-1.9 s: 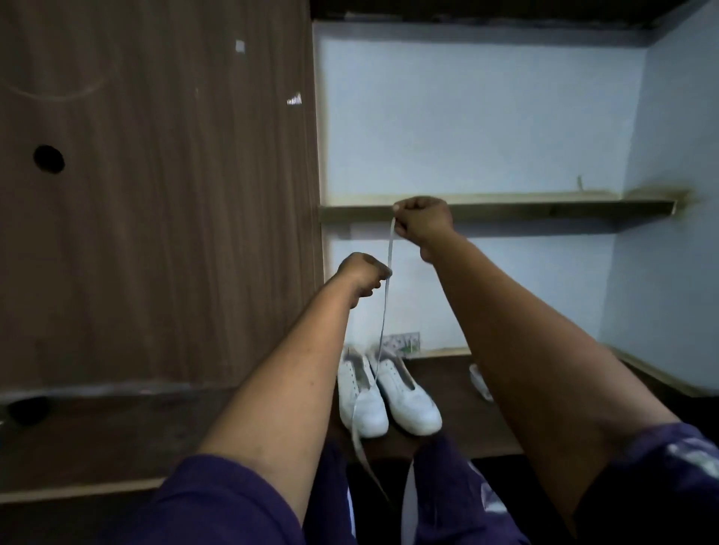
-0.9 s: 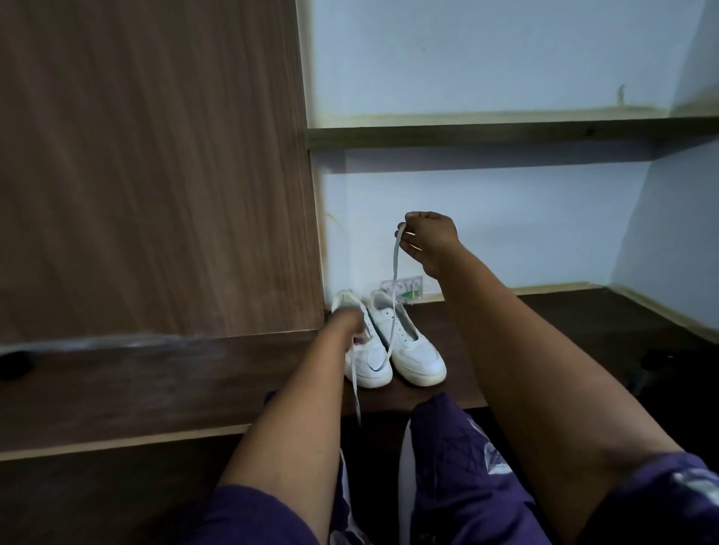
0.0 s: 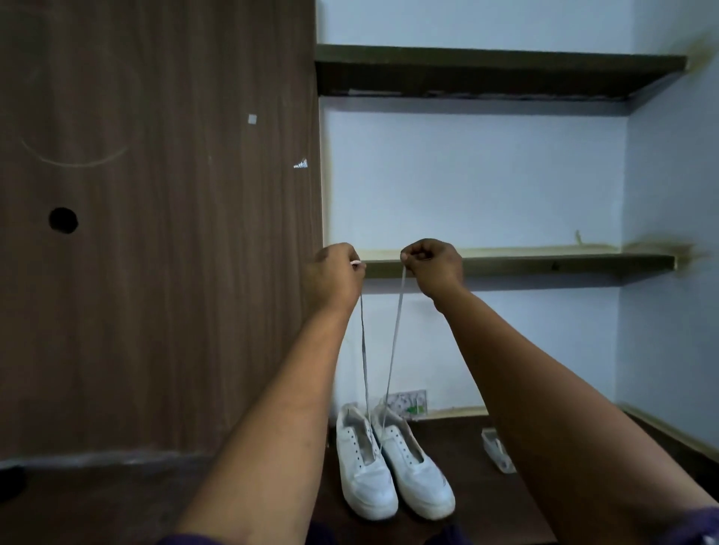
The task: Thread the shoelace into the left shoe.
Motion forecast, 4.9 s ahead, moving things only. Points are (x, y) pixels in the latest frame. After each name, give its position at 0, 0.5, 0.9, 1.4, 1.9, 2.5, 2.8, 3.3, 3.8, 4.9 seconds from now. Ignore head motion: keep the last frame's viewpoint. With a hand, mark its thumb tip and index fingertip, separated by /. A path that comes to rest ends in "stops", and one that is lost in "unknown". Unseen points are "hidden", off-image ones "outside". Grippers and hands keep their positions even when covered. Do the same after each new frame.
white shoelace: (393, 348) (395, 337) (384, 342) (388, 341) (384, 341) (385, 487) (377, 478) (383, 478) (381, 493) (394, 491)
left hand: (356, 262)/(355, 267) (377, 267)/(367, 275) (377, 247)/(375, 253) (392, 256)/(393, 261) (392, 249)/(394, 253) (366, 391)/(367, 391) (372, 425)/(364, 423) (368, 464)/(349, 463) (356, 476)/(357, 473) (346, 456)/(343, 457)
right hand: (405, 257)/(404, 257) (414, 237)/(412, 237) (392, 245)/(391, 242) (404, 228)/(400, 225) (396, 239)/(393, 236) (383, 377)/(392, 390) (383, 402)/(372, 407) (358, 385)/(365, 396) (370, 455)/(366, 454) (360, 470)/(360, 455)

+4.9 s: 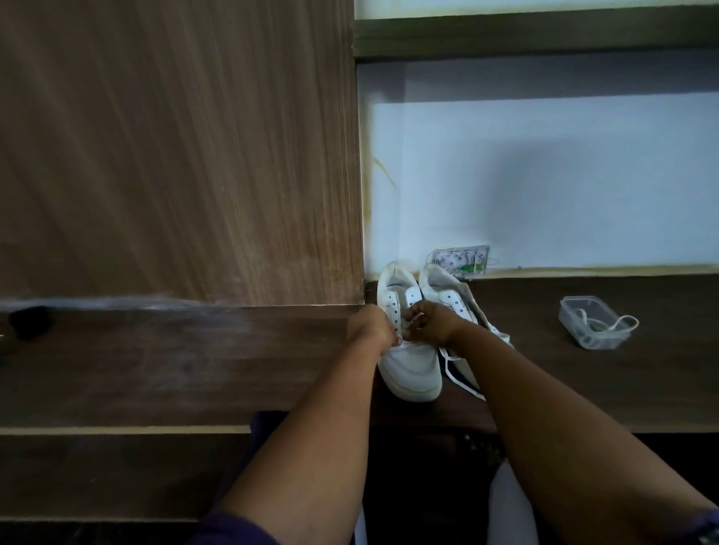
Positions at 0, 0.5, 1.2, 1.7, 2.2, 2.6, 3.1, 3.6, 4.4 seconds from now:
white shoelace: (447, 365) (446, 367) (445, 365) (396, 342) (365, 260) (352, 314) (405, 344) (435, 360) (437, 349)
left hand: (387, 323)/(383, 322) (404, 347)/(388, 337) (387, 336)/(384, 334) (395, 324)/(372, 318) (333, 214)/(328, 233) (337, 216)/(360, 251) (344, 254)/(355, 259) (394, 321)/(391, 321) (401, 323)/(405, 323)
right hand: (405, 340)/(405, 324) (406, 332)/(407, 323) (405, 336)/(403, 328) (405, 337)/(403, 330) (406, 316)/(400, 325) (409, 315)/(401, 323) (416, 311)/(422, 315) (403, 323)/(425, 327) (419, 323)/(423, 326)

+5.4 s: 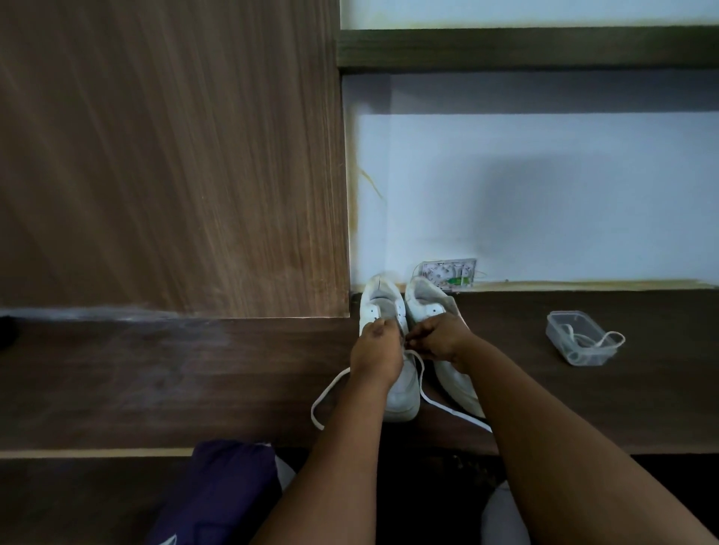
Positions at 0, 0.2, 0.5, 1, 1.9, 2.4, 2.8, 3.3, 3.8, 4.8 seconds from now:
white shoelace: (420, 366) (421, 365) (418, 357) (422, 361) (431, 349) (427, 363) (422, 355) (435, 371) (433, 380) (390, 350)
left hand: (388, 334)/(392, 328) (396, 334)/(398, 338) (396, 345)/(392, 338) (382, 336)/(379, 325) (452, 405)/(435, 362) (412, 306)/(433, 322) (407, 309)/(406, 306) (397, 334)/(374, 333) (384, 345)/(386, 341) (370, 289)/(367, 304)
right hand: (412, 346)/(407, 342) (406, 348)/(408, 345) (503, 293)/(499, 285) (420, 337)/(430, 345) (453, 317)/(475, 309) (409, 324)/(416, 322) (410, 297)/(405, 304) (410, 335)/(406, 338) (399, 345)/(391, 344) (399, 335)/(393, 345)

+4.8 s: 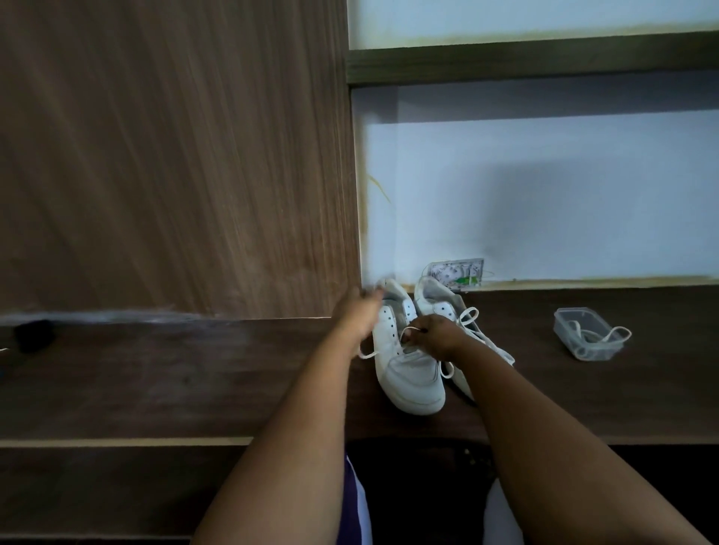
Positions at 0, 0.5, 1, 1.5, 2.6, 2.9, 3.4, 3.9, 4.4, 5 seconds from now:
white shoelace: (400, 346) (357, 304) (404, 347) (399, 343) (430, 288) (411, 321) (379, 388) (380, 403) (379, 412) (400, 331)
left hand: (380, 288)/(378, 302) (278, 226)/(278, 243) (355, 344)/(337, 329) (381, 340)/(384, 344) (424, 271)/(428, 274) (416, 282)/(416, 279) (373, 323)/(368, 329) (376, 327)/(365, 332) (386, 328)/(378, 339) (391, 325)/(385, 331)
right hand: (408, 331)/(403, 341) (407, 349)/(406, 341) (440, 329)/(433, 323) (435, 331)/(440, 335) (532, 273)/(533, 289) (428, 297)/(426, 290) (410, 318)/(400, 324) (394, 327)/(393, 332) (391, 329)/(393, 330) (480, 283)/(484, 285)

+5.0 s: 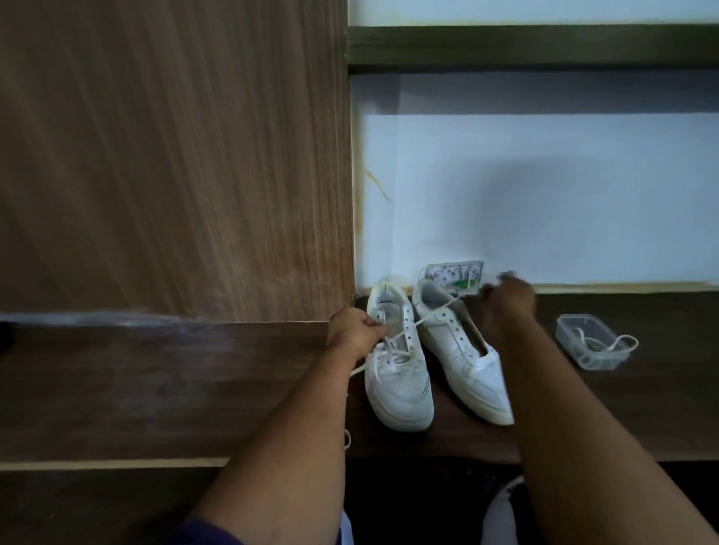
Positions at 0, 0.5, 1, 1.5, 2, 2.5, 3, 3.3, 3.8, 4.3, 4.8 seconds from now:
white shoelace: (399, 337) (390, 353) (412, 347) (373, 330) (392, 321) (427, 374) (446, 400) (445, 399) (411, 351) (423, 362) (396, 342)
left hand: (389, 331)/(384, 338) (387, 325)/(382, 337) (403, 345)/(386, 349) (375, 281)/(384, 282) (348, 299)/(347, 298) (392, 407)/(382, 414) (390, 338)/(388, 321) (394, 334)/(404, 328) (391, 327)/(391, 332) (396, 334)/(402, 340) (367, 298)/(372, 299)
right hand: (485, 287)/(489, 289) (395, 345)/(394, 342) (447, 321)/(458, 331) (393, 333)/(366, 312) (466, 341)/(477, 341) (468, 282)/(471, 280) (426, 339)/(434, 346) (423, 338)/(430, 342) (440, 380)/(449, 384) (422, 309)/(413, 311) (396, 390)/(420, 330)

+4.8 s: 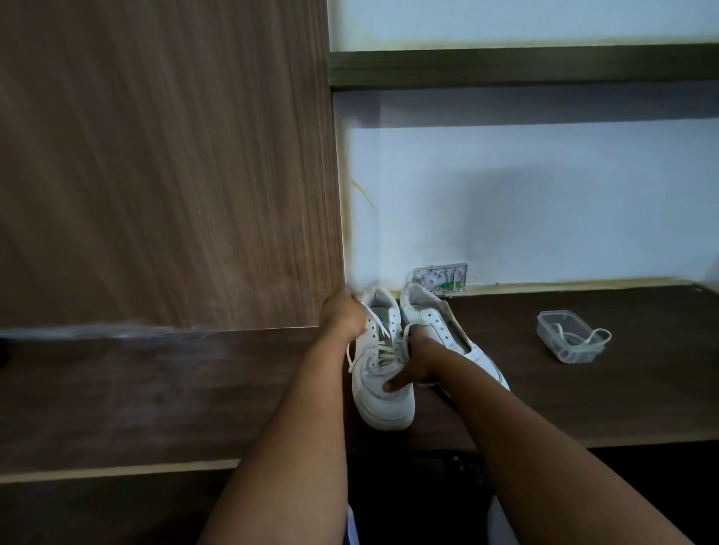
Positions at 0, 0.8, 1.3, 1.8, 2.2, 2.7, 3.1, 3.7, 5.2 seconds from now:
white shoelace: (384, 343) (376, 347) (358, 313) (371, 358) (388, 345) (394, 340) (364, 378) (350, 344) (385, 358)
left hand: (355, 303)/(360, 303) (375, 330)/(367, 340) (292, 244)/(285, 250) (347, 335)/(343, 343) (374, 276)/(372, 300) (295, 249)/(302, 253) (339, 340)/(336, 342) (226, 244)/(227, 254) (362, 346)/(357, 349)
right hand: (385, 388)/(406, 331) (361, 404)/(403, 348) (357, 399)/(394, 367) (407, 408)/(429, 392) (402, 292)/(394, 293) (411, 309)/(405, 301) (398, 313)/(388, 309) (390, 328)/(380, 329) (406, 322)/(413, 330)

